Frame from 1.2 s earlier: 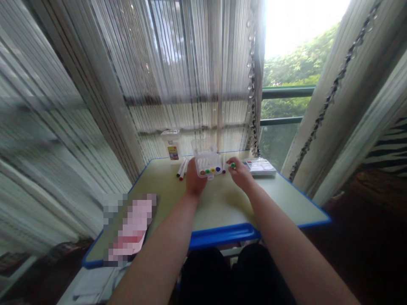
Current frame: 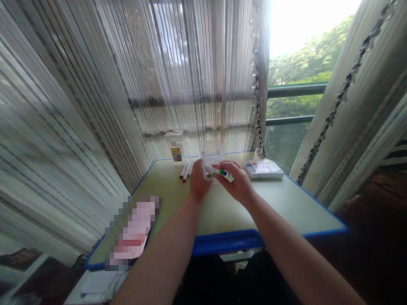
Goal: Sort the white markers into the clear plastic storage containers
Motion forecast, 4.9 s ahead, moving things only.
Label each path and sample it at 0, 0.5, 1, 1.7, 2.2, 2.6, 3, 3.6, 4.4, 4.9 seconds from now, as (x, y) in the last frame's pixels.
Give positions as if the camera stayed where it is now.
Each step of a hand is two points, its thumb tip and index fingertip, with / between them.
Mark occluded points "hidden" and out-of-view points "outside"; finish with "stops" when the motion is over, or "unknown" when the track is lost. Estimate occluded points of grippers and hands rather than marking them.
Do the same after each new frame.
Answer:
white marker with green cap: (218, 170) (215, 173) (213, 171) (212, 171) (212, 170) (207, 167) stops
white marker with purple cap: (227, 167) (227, 167) (227, 167) (227, 167) (227, 167) (227, 167) (228, 167) (244, 162) (242, 162) (253, 155)
right hand: (217, 174)/(216, 167) (212, 177)/(211, 170) (216, 176)/(210, 168) (216, 178)/(209, 167) (216, 179)/(211, 168) (238, 165)/(233, 156) (231, 178)/(225, 172) (249, 160)/(245, 157) (235, 162)/(235, 159) (276, 152)/(276, 152)

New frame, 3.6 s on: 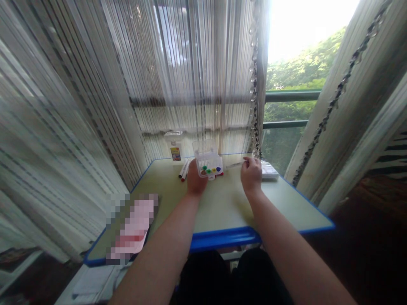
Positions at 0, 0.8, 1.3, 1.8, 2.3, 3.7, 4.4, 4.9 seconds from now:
white marker with purple cap: (242, 163) (241, 163) (251, 155) (229, 159) (216, 172) (219, 169) (216, 171) (215, 171)
left hand: (204, 167)/(205, 162) (205, 168)/(206, 162) (205, 168)/(205, 162) (207, 168)/(206, 162) (213, 170)/(210, 167) (211, 172)/(210, 164) stops
right hand: (246, 161)/(243, 158) (233, 162)/(234, 159) (273, 154)/(272, 154) (248, 159)/(251, 156) (214, 177)/(215, 173) (221, 171)/(217, 169) (214, 176)/(211, 171) (218, 171)/(213, 171)

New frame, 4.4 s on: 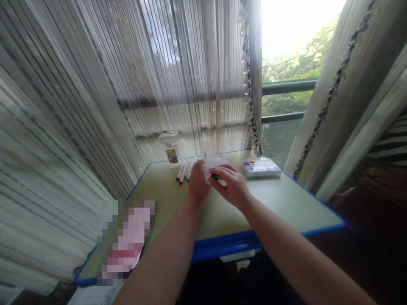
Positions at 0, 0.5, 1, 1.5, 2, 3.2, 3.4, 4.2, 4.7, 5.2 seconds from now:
clear plastic marker box: (214, 167) (213, 168) (213, 167) (211, 167) (206, 166) (205, 165) (206, 166) (203, 166) (207, 166) (208, 168)
white marker with green cap: hidden hidden hidden (213, 171) (206, 168) (206, 168) (206, 169) (203, 168) (209, 171) (209, 171)
white marker with purple cap: (213, 174) (212, 173) (211, 172) (208, 172) (201, 170) (201, 169) (201, 170) (199, 169) (203, 171) (204, 172)
white marker with hot pink cap: (221, 170) (221, 170) (221, 170) (221, 170) (221, 170) (231, 175) (232, 175) (257, 160) (231, 170) (227, 171)
left hand: (210, 172)/(208, 166) (209, 174)/(207, 164) (208, 174)/(206, 164) (208, 171)/(203, 163) (201, 170)/(198, 162) (201, 170)/(199, 163) (200, 170)/(198, 163) (199, 169)/(197, 162) (205, 170)/(201, 163) (208, 169)/(202, 163)
right hand: (212, 179)/(208, 173) (216, 173)/(210, 173) (217, 173)/(213, 172) (218, 174)/(213, 171) (226, 174)/(222, 167) (229, 182)/(224, 181) (228, 175)/(223, 172) (260, 155)/(270, 145) (221, 172)/(226, 165) (217, 174)/(214, 168)

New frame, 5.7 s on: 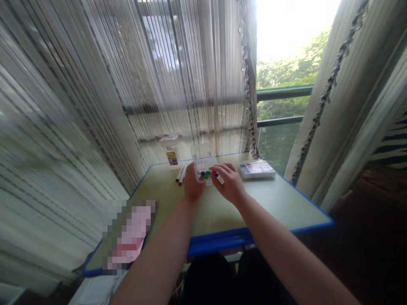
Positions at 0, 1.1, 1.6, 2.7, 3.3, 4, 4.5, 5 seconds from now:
white marker with green cap: (207, 172) (206, 171) (207, 171) hidden (216, 176) (217, 175) (218, 174) hidden
white marker with purple cap: (203, 173) (201, 172) (202, 172) hidden hidden hidden (213, 174) hidden
white marker with hot pink cap: (213, 172) (211, 170) (212, 170) hidden hidden hidden (222, 174) (222, 173)
white marker with light pink cap: hidden (217, 176) (228, 171) (209, 176) stops
right hand: (213, 176)/(209, 170) (217, 181)/(213, 177) (231, 172)/(225, 172) (210, 179)/(205, 174) (210, 177)/(205, 172) (212, 179)/(206, 178) (216, 176)/(212, 172) (214, 174)/(212, 173)

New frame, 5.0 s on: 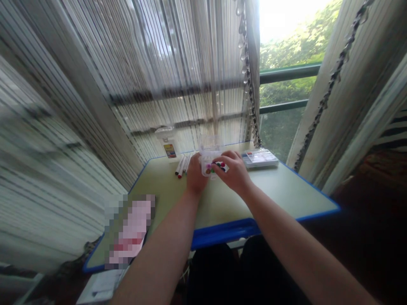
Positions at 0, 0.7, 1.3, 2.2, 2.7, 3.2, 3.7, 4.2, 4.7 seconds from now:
clear plastic marker box: (212, 162) (212, 162) (211, 161) (208, 160) (207, 159) (202, 158) (197, 157) (205, 160) (203, 159)
white marker with green cap: hidden hidden (216, 164) (212, 162) (210, 161) (205, 159) (201, 158) (209, 162) (207, 160)
white marker with purple cap: hidden hidden (211, 165) (208, 163) (205, 161) (201, 160) (197, 160) (204, 163) (203, 162)
white marker with hot pink cap: (223, 164) (222, 163) (221, 163) (217, 161) (216, 159) (210, 157) (205, 155) (214, 160) (212, 159)
white marker with light pink cap: (209, 166) (209, 166) (206, 165) (203, 164) (200, 162) (196, 162) (193, 162) (200, 164) (199, 164)
white marker with red cap: hidden hidden hidden hidden hidden hidden (213, 164) (221, 166) (225, 168)
right hand: (214, 164)/(212, 163) (211, 168)/(209, 166) (217, 164)/(216, 163) (220, 162)/(214, 161) (222, 169)/(221, 147) (217, 170)/(214, 153) (213, 174)/(212, 167) (220, 171)/(222, 171) (223, 173)/(222, 169)

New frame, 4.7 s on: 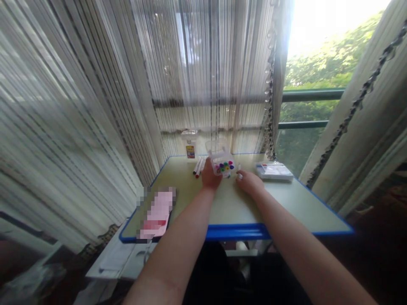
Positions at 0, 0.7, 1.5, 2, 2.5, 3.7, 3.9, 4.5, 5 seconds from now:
white marker with green cap: (225, 164) (226, 166) (224, 166) (226, 167) (228, 168) hidden hidden (231, 169) (225, 166)
white marker with hot pink cap: (230, 163) (232, 165) (229, 165) (231, 166) (233, 167) hidden hidden (236, 170) (230, 164)
white marker with red cap: (240, 174) (247, 146) (252, 151) (253, 151) (263, 150) (234, 167) (234, 166) (233, 166) (226, 161)
right hand: (238, 178)/(237, 174) (238, 164)/(238, 157) (253, 159)/(253, 155) (253, 158)/(252, 154) (268, 153)/(261, 149) (235, 168)/(231, 164) (233, 170)/(230, 164) (237, 169)/(233, 165) (239, 172)/(235, 166)

